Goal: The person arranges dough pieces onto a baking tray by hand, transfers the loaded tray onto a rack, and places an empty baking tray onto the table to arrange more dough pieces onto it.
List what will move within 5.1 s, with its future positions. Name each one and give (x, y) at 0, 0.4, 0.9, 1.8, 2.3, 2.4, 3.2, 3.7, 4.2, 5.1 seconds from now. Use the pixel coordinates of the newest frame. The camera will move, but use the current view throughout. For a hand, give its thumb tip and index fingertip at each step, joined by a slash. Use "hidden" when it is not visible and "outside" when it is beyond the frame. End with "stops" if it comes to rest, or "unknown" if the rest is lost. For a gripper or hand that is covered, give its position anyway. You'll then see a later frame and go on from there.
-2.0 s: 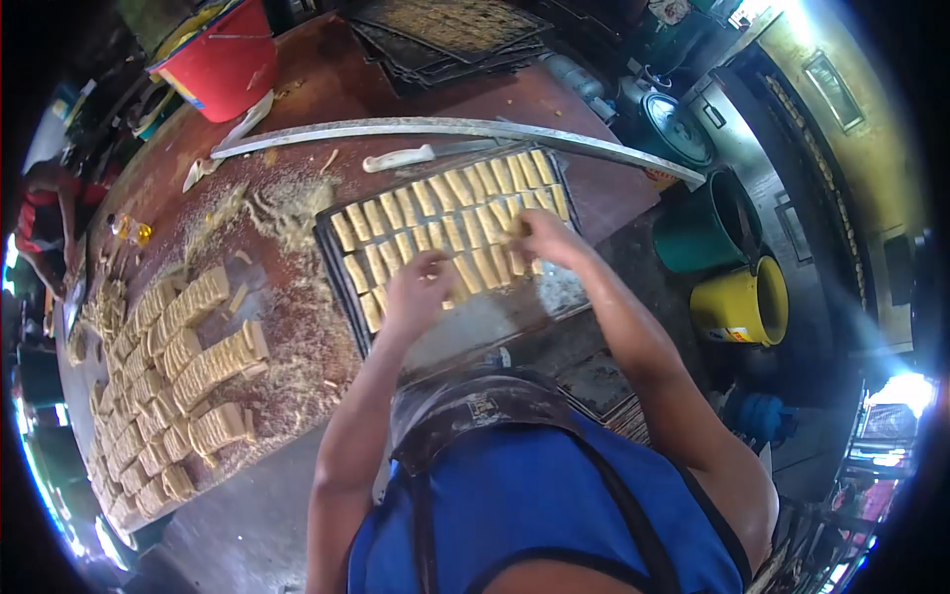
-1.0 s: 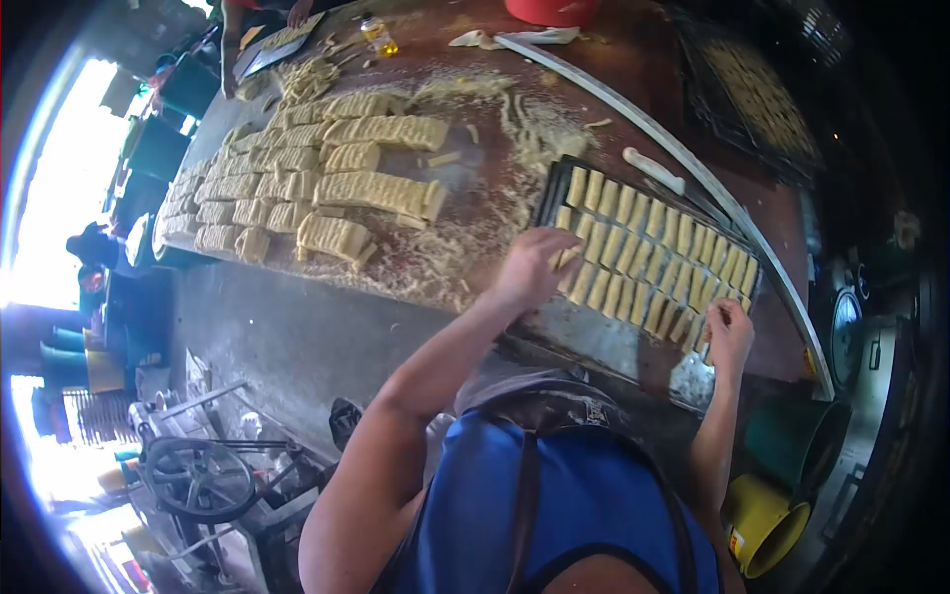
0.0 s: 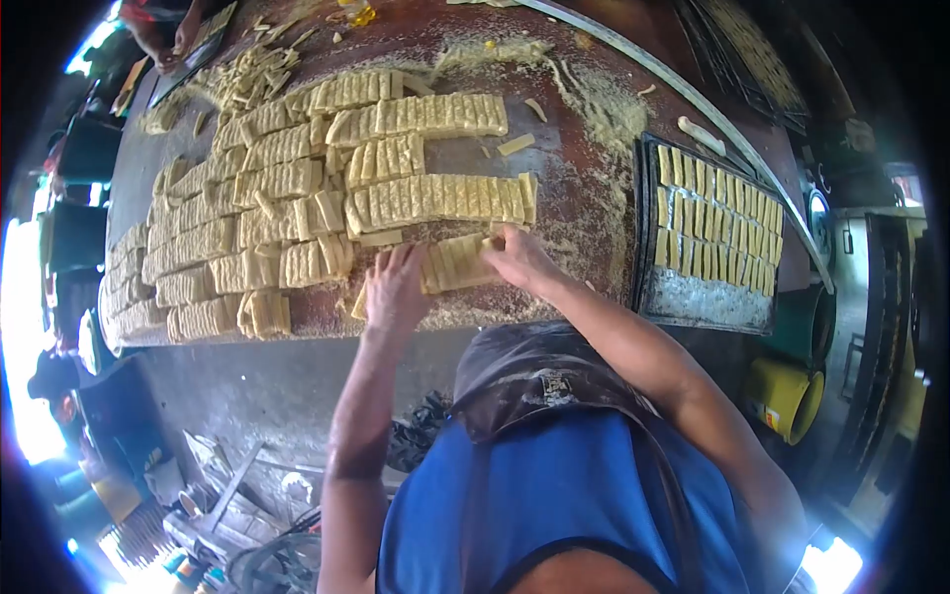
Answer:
bunch of dough pieces: (475, 257) (474, 246) (548, 250) (673, 290) (673, 294) (674, 293) (700, 301) (714, 303) (720, 303) (693, 300)
left hand: (432, 300)/(422, 247) (458, 294)/(450, 243) (483, 307)/(472, 285) (661, 318)/(671, 291) (674, 315)/(679, 284) (670, 318)/(676, 287) (694, 324)/(704, 299) (708, 328)/(719, 305) (717, 327)/(724, 301) (439, 314)/(404, 255)
right hand: (484, 251)/(494, 243) (461, 250)/(481, 239) (562, 253)/(542, 233) (671, 296)/(683, 284) (680, 296)/(683, 282) (681, 295)/(685, 279) (706, 298)/(710, 288) (723, 302)/(727, 291) (732, 306)/(734, 299) (487, 256)/(490, 244)

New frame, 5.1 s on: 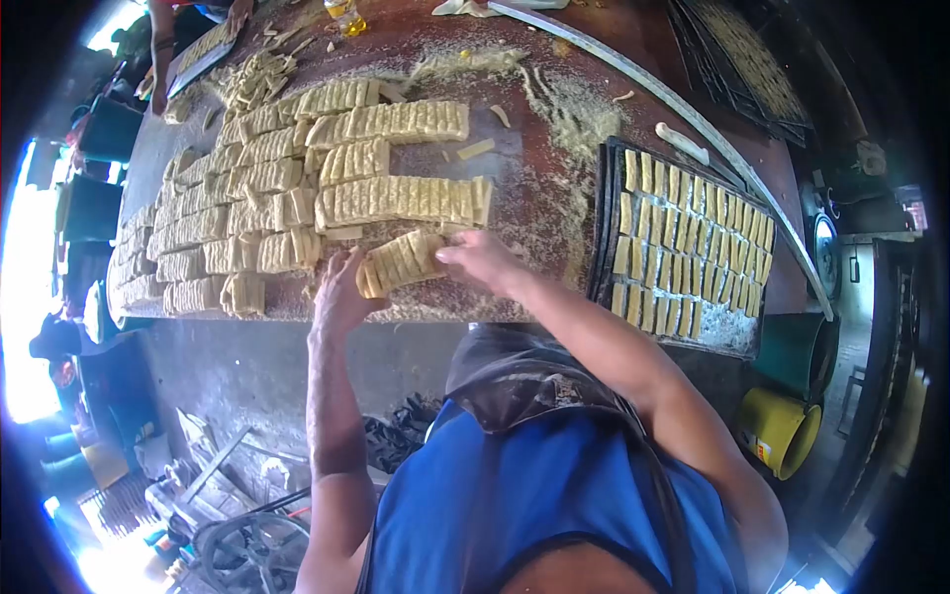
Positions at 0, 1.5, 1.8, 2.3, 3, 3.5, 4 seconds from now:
bunch of dough pieces: (425, 252) (702, 319) stops
bunch of dough pieces: hidden hidden hidden hidden (440, 252) (440, 245) (650, 249)
left hand: (384, 306)/(358, 249) (715, 330)/(719, 304) (711, 345)/(718, 319) (702, 332)/(711, 300) (435, 289)/(420, 227) (443, 273)/(423, 226) (458, 248)/(438, 225)
right hand: (436, 254)/(445, 245) (712, 322)/(722, 310) (722, 324)/(727, 315) (744, 310)/(743, 308) (446, 254)/(469, 246) (440, 249)/(447, 246) (647, 254)/(646, 244)

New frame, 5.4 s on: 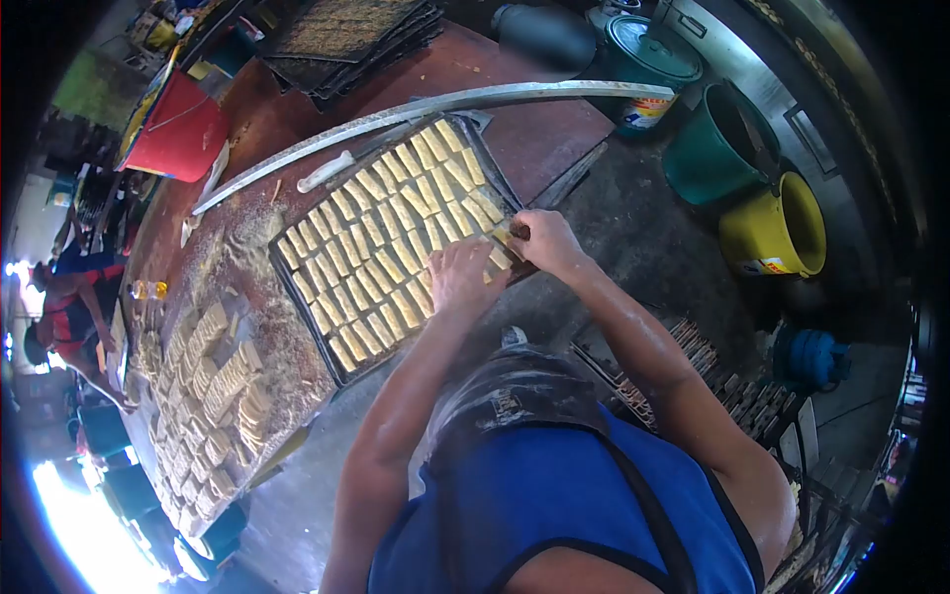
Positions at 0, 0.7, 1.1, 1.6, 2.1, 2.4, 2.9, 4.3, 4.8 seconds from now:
metal baking tray: (402, 245) (402, 245) (402, 245) (396, 249) (400, 253) (383, 274) (598, 477) hidden hidden
bunch of dough pieces: (505, 245) (500, 249) (484, 262) (500, 249) hidden hidden hidden hidden hidden
left hand: (506, 276)/(490, 246) (311, 331)/(303, 328) (309, 340)/(303, 327) (314, 331)/(311, 325) (298, 324)/(304, 325) (271, 301)/(274, 276) (389, 242)/(434, 242) unknown
right hand: (512, 239)/(516, 231) (532, 229)/(539, 221) (486, 258)/(497, 251) (534, 229)/(545, 232) (517, 237)/(525, 249) (514, 333)/(518, 331) outside outside (654, 499)/(670, 473)

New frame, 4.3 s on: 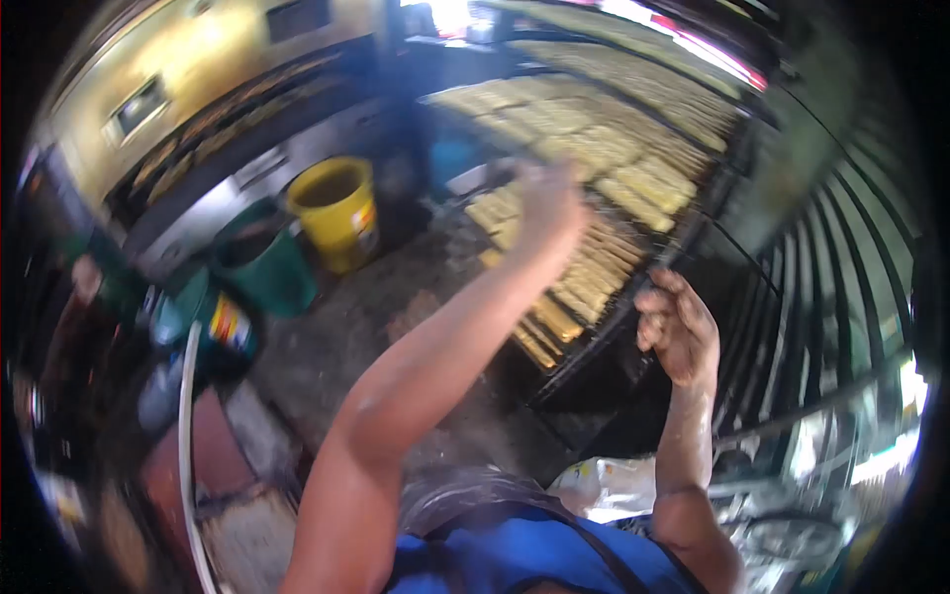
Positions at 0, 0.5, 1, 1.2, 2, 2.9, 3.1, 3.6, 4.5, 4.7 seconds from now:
metal baking tray: (249, 546) (249, 546) outside outside (323, 590) stops
left hand: (569, 152)/(560, 166) (339, 424)/(332, 412) outside outside outside outside outside outside outside outside
right hand: (691, 296)/(659, 274) (460, 377)/(442, 362) (247, 473)/(239, 459) (238, 490)/(238, 469) outside outside outside outside outside outside

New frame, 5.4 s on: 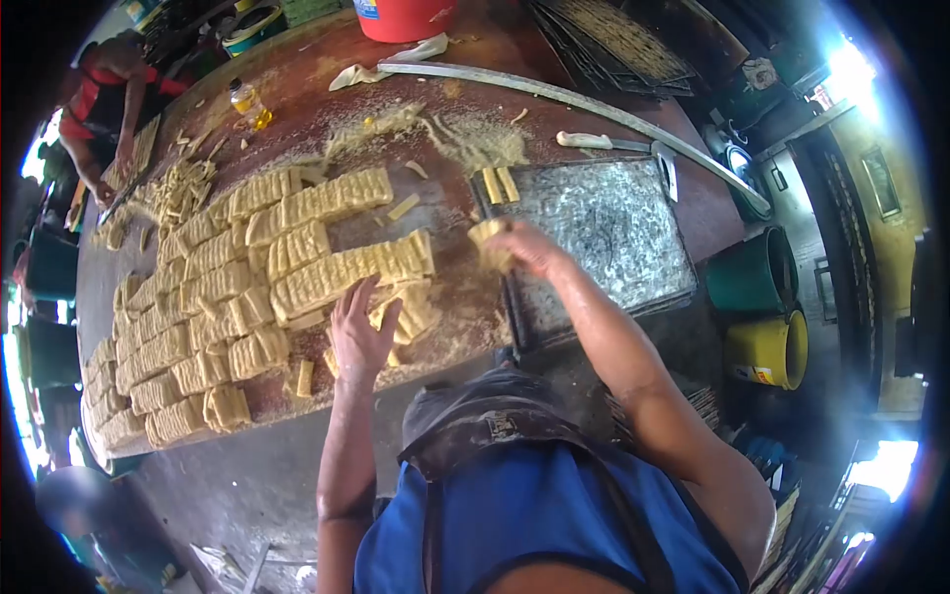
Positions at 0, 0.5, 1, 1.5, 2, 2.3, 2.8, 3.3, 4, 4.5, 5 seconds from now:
bunch of dough pieces: (491, 242) (533, 179) (552, 178) (562, 175) (571, 180) (583, 183) (567, 182) (560, 180) (581, 175) (572, 180) (564, 178)
left hand: (394, 303)/(374, 276) (526, 208)/(517, 184) (543, 200)/(539, 172) (558, 197)/(550, 171) (576, 195)/(570, 169) (586, 194)/(580, 167) (515, 223)/(511, 209) (431, 284)/(427, 272) (600, 201)/(592, 177) (587, 197)/(582, 174) (416, 296)/(389, 267)
right hand: (485, 246)/(481, 236) (537, 178)/(544, 164) (550, 173)/(560, 170) (561, 173)/(568, 167) (582, 170)/(583, 163) (590, 172)/(591, 165) (595, 179)/(598, 171) (588, 176)/(589, 173) (606, 170)/(610, 165) (600, 179)/(597, 173) (488, 271)/(486, 264)

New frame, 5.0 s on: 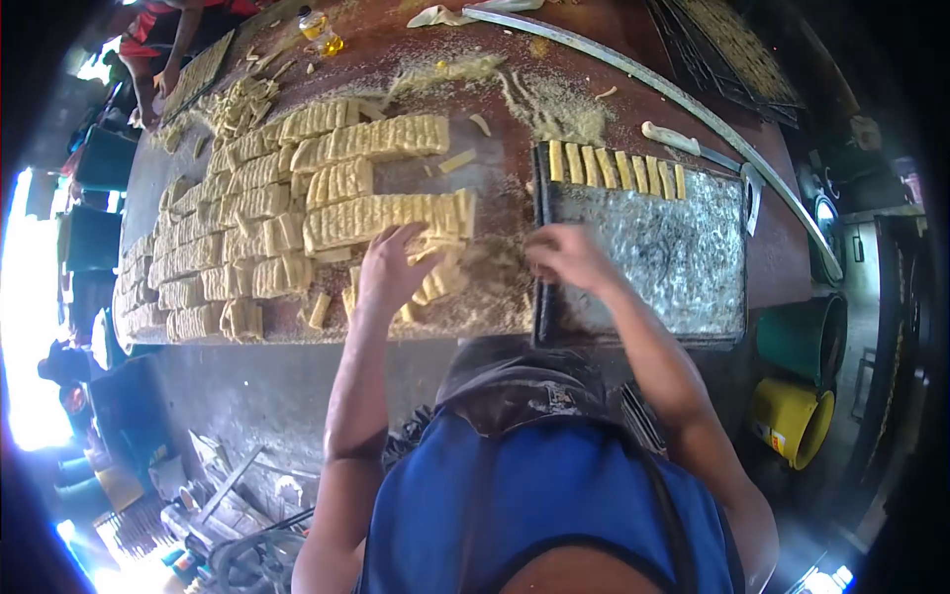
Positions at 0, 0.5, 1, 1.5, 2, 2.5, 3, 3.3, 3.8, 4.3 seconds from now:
bunch of dough pieces: (439, 272) (420, 268) (502, 236) (651, 241) (702, 181) (705, 185) (713, 189) (720, 193) (727, 191) (727, 190)
left hand: (441, 260)/(421, 223) (430, 303)/(404, 261) (465, 220)/(449, 209) (633, 232)/(624, 226) (650, 223)/(648, 194) (694, 207)/(693, 182) (699, 209)/(704, 185) (704, 210)/(707, 186) (722, 215)/(725, 191) (657, 167)/(653, 155)
right hand: (526, 253)/(528, 244) (421, 271)/(440, 252) (492, 240)/(491, 231) (651, 240)/(636, 234) (697, 182)/(706, 179) (701, 180)/(708, 172) (714, 187)/(720, 175) (719, 199)/(723, 187) (738, 192)/(743, 188) (740, 211)/(740, 211)

